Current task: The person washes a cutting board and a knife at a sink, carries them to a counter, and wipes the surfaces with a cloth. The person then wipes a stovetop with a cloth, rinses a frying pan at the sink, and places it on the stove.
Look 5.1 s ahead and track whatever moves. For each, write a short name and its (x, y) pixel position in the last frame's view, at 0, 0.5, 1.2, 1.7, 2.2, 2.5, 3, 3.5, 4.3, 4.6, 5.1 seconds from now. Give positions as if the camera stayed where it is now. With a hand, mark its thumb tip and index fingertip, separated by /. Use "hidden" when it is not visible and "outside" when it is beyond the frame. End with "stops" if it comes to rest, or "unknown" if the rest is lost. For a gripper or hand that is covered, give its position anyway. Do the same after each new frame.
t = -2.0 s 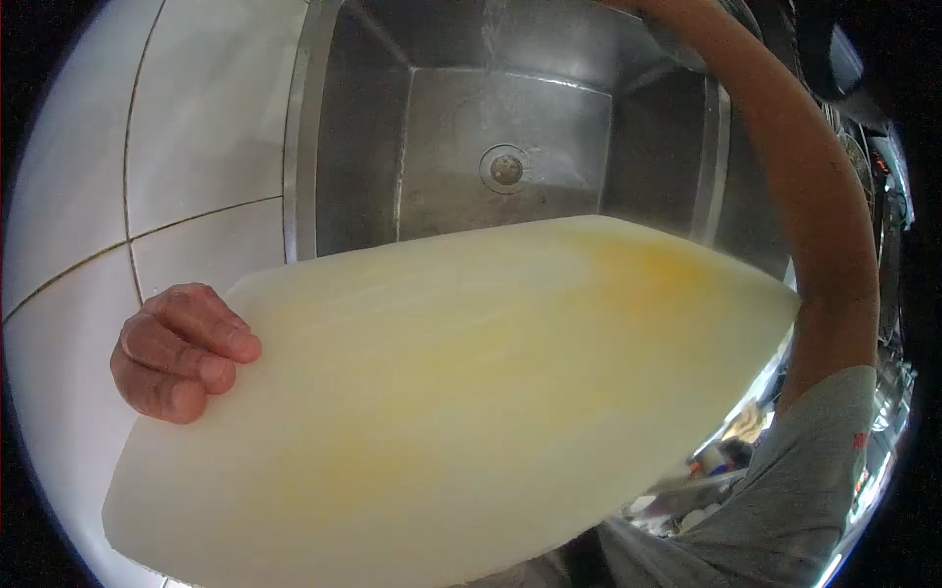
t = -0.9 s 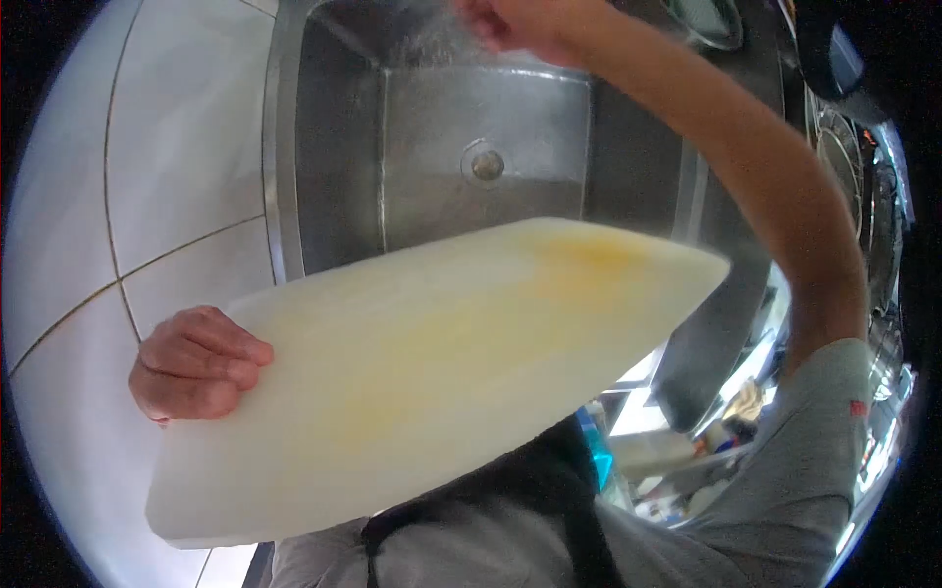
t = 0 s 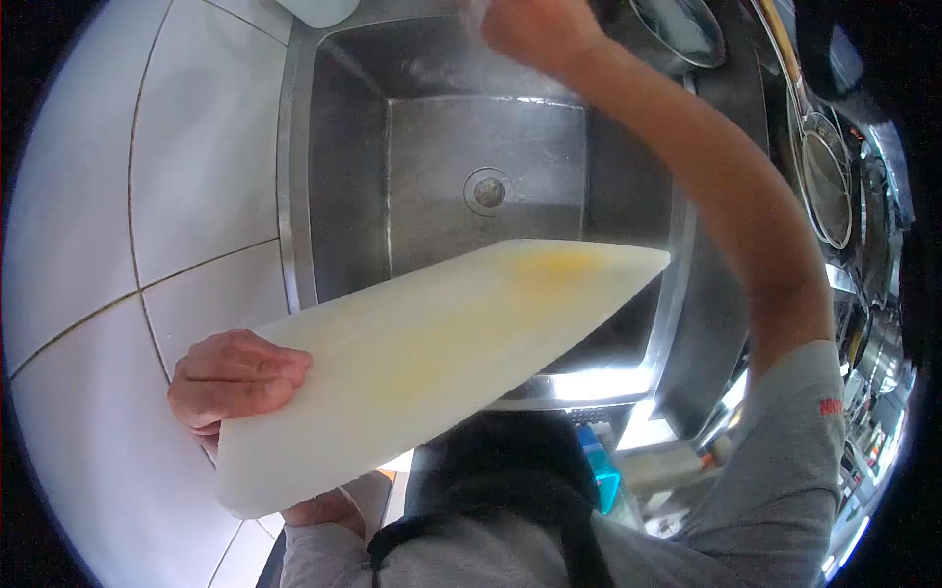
yellow-stained white cutting board: (419, 360) (394, 385) (461, 317) (365, 488) (766, 543) outside outside outside outside outside outside
steel cleaver: hidden hidden (787, 451) (750, 384) (665, 541) (581, 583) outside outside outside outside outside
left hand: (265, 440)/(270, 400) (252, 447)/(257, 417) (242, 409)/(231, 378) unknown
right hand: (486, 10)/outside (517, 34)/(516, 17) (703, 521)/(697, 512) (725, 425)/(729, 417) (633, 561)/(634, 550) (566, 585)/(563, 578) outside outside outside outside outside

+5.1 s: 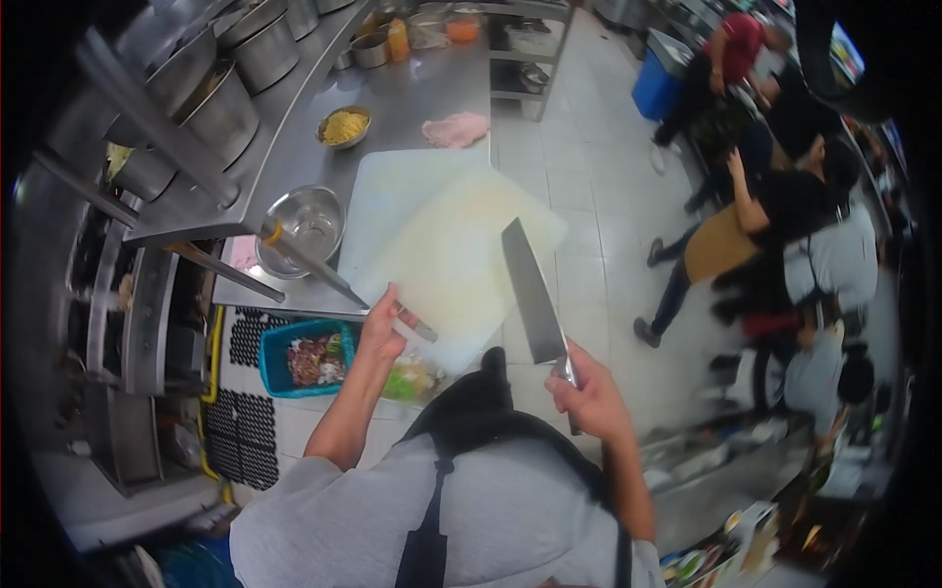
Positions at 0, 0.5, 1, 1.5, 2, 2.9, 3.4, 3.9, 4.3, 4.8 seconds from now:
yellow-stained white cutting board: (459, 268) (444, 229) (453, 262) (484, 337) (502, 467) (486, 483) (494, 475) (470, 393) (473, 306) (468, 316)
steel cleaver: (537, 301) (499, 157) (444, 96) stops
pink cloth: (455, 129) (455, 129) (455, 129) (426, 137) (459, 295) (411, 336) (486, 263) (482, 189) (512, 196) (468, 149)
left hand: (392, 285)/(395, 300) (397, 273)/(405, 284) (442, 339)/(472, 347) (550, 408)/(561, 387) (591, 519)/(597, 502) (564, 527)/(586, 509) (568, 527)/(582, 512) (511, 489)/(508, 472) (479, 400)/(495, 385) (493, 403)/(524, 387)
right hand: (551, 384)/(558, 336) (538, 178)/(523, 155) (483, 100)/(464, 88) (439, 130)/(424, 124) (455, 271)/(445, 278) (420, 311)/(414, 316) (475, 256)/(472, 267) (474, 176)/(461, 188) (498, 171)/(495, 178) (483, 146)/(477, 144)

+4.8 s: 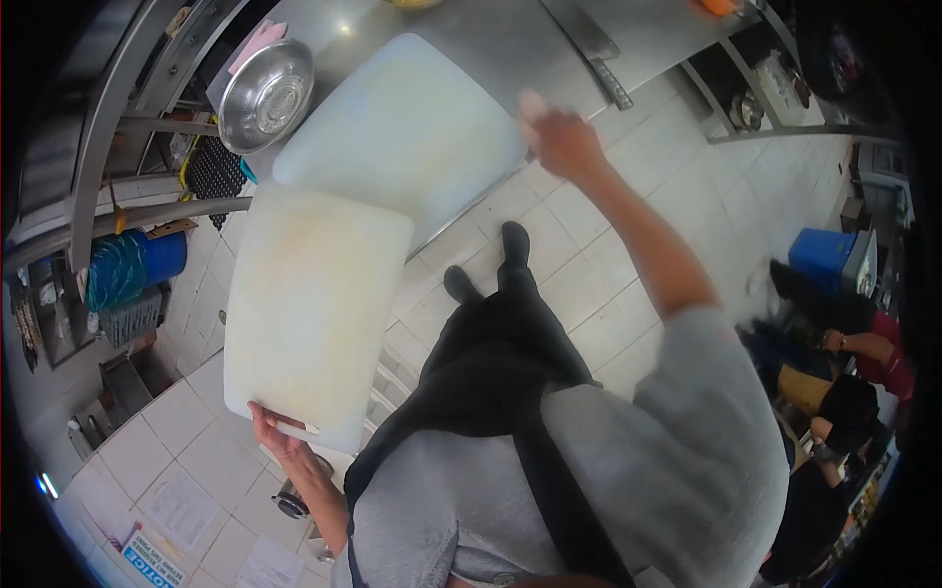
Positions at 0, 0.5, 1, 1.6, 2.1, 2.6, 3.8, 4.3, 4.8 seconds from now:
yellow-stained white cutting board: (313, 312) (287, 369) (231, 395) (271, 358) (362, 228) (400, 170) (399, 175) stops
steel cleaver: (586, 37) (586, 37) (586, 37) (586, 37) (586, 37) (586, 37) (586, 37) (579, 29) (502, 33)
pink cloth: (534, 118) (432, 107) (381, 236) (464, 128) (521, 271) (579, 178) (462, 82) (457, 101) (456, 59)
left hand: (248, 403)/(268, 418) (256, 452)/(264, 443) (236, 476)/(241, 471) (236, 441)/(249, 450) (267, 297)/(276, 300) (319, 221)/(311, 226) (320, 227)/(306, 225) (465, 104)/(438, 81) (455, 34)/(484, 16)
right hand: (533, 141)/(536, 128) (408, 124)/(413, 111) (365, 281)/(356, 279) (446, 129)/(456, 110) (514, 260)/(517, 252) (578, 164)/(573, 140) (469, 85)/(469, 62) (596, 73)/(604, 53) (568, 112)/(545, 84)

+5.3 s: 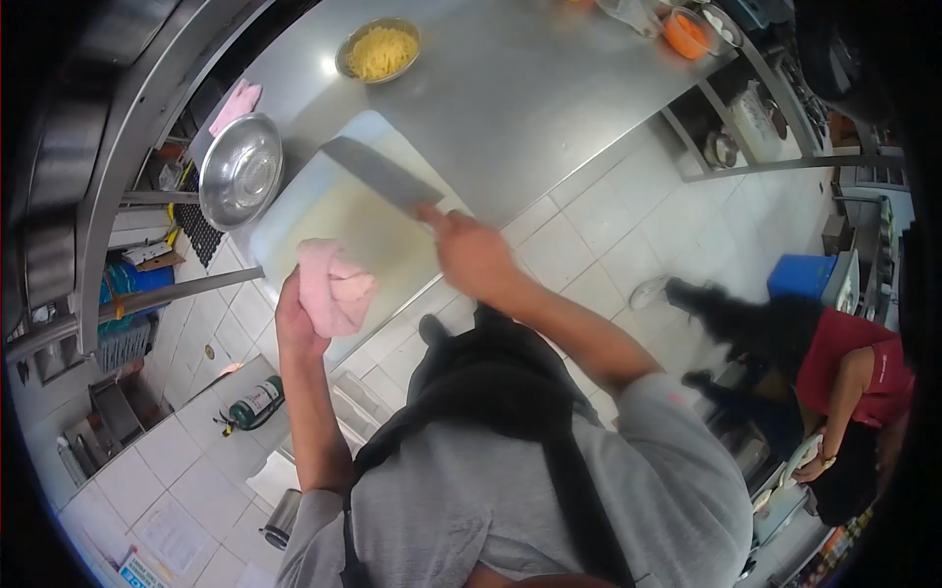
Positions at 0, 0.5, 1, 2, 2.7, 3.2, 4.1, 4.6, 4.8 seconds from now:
steel cleaver: (386, 179) (375, 198) (375, 198) (375, 198) hidden hidden hidden hidden hidden
pink cloth: (334, 285) (543, 121) (474, 116) (482, 132) (482, 132) (482, 132) (482, 132) hidden hidden
bright pink cloth: (235, 106) (235, 106) (235, 106) (235, 106) (212, 122) (232, 133) (247, 132) hidden hidden
left hand: (302, 265)/(332, 246) (420, 237)/(429, 212) (362, 387)/(371, 371) (187, 418)/(190, 402) (147, 336)/(155, 335) (142, 289)/(145, 292) (145, 160)/(147, 164) (166, 49)/(160, 50) (169, 47)/(165, 47)
right hand: (446, 242)/(434, 211) (538, 123)/(540, 106) (419, 139)/(420, 118) (168, 351)/(161, 321) (181, 147)/(184, 134) (183, 140)/(190, 130) (243, 88)/(246, 93) (302, 71)/(308, 73) (307, 38)/(313, 40)

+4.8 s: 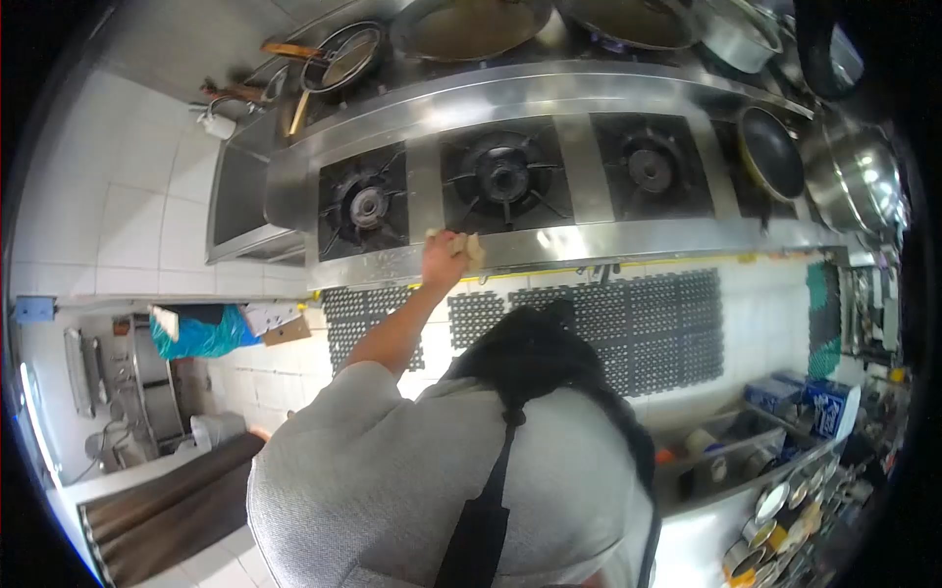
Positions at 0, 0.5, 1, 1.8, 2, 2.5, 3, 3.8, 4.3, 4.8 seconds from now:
beige cloth: (464, 250) (566, 308) (421, 202) (314, 187) (308, 262) (591, 236) (593, 214) (619, 108) (718, 198) (724, 216)
left hand: (463, 254)/(453, 233) (559, 329)/(546, 283) (380, 359)/(386, 360) (360, 425)/(368, 427) (354, 426)/(359, 424) (349, 367)/(354, 367) (408, 408)/(408, 398) (403, 335)/(403, 328) (512, 374)/(508, 370) (570, 319)/(564, 316)
right hand: (618, 439)/(619, 439) (579, 277)/(553, 285) (411, 224)/(419, 197) (311, 206)/(312, 204) (306, 273)/(303, 269) (581, 249)/(590, 235) (589, 225)/(592, 207) (630, 96)/(635, 98) (731, 203)/(735, 197) (776, 239)/(769, 234)

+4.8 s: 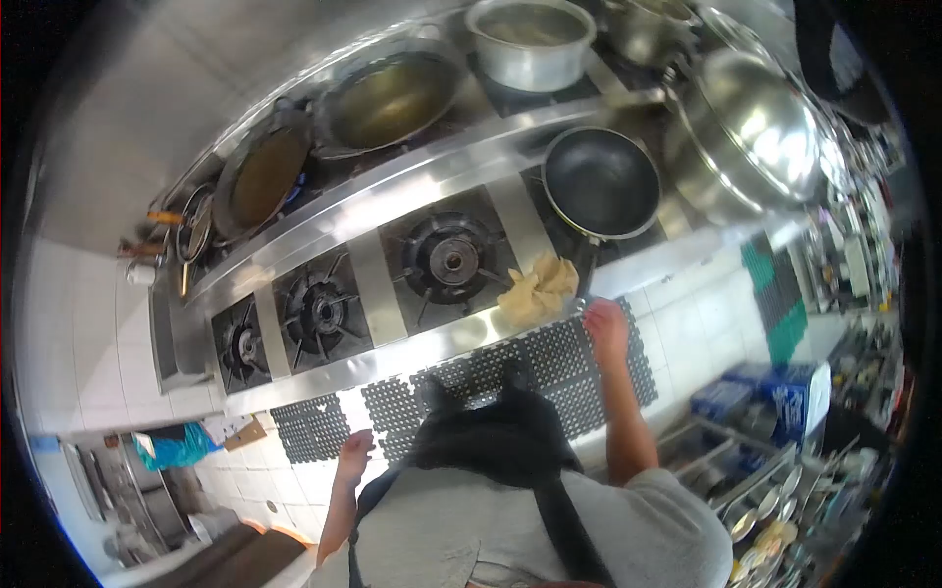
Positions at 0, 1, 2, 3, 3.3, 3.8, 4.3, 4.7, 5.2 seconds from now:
black frying pan: (601, 184) (305, 345) (170, 385) (164, 328) (167, 319) (155, 319) (151, 325) (154, 316) (153, 308)
left hand: (369, 438)/(372, 433) (340, 527)/(342, 520) (251, 519)/(258, 515) (155, 391)/(161, 388) (144, 327)/(148, 324) (158, 273)/(156, 266) (157, 265)/(160, 265) (160, 275)/(161, 275) (152, 314)/(157, 312)
right hand: (604, 302)/(597, 295) (324, 463)/(335, 463) (183, 446)/(186, 441) (153, 410)/(155, 409) (148, 399)/(149, 400) (136, 388)/(136, 390) (132, 389)/(131, 391) (133, 388)/(133, 390) (141, 359)/(143, 363)

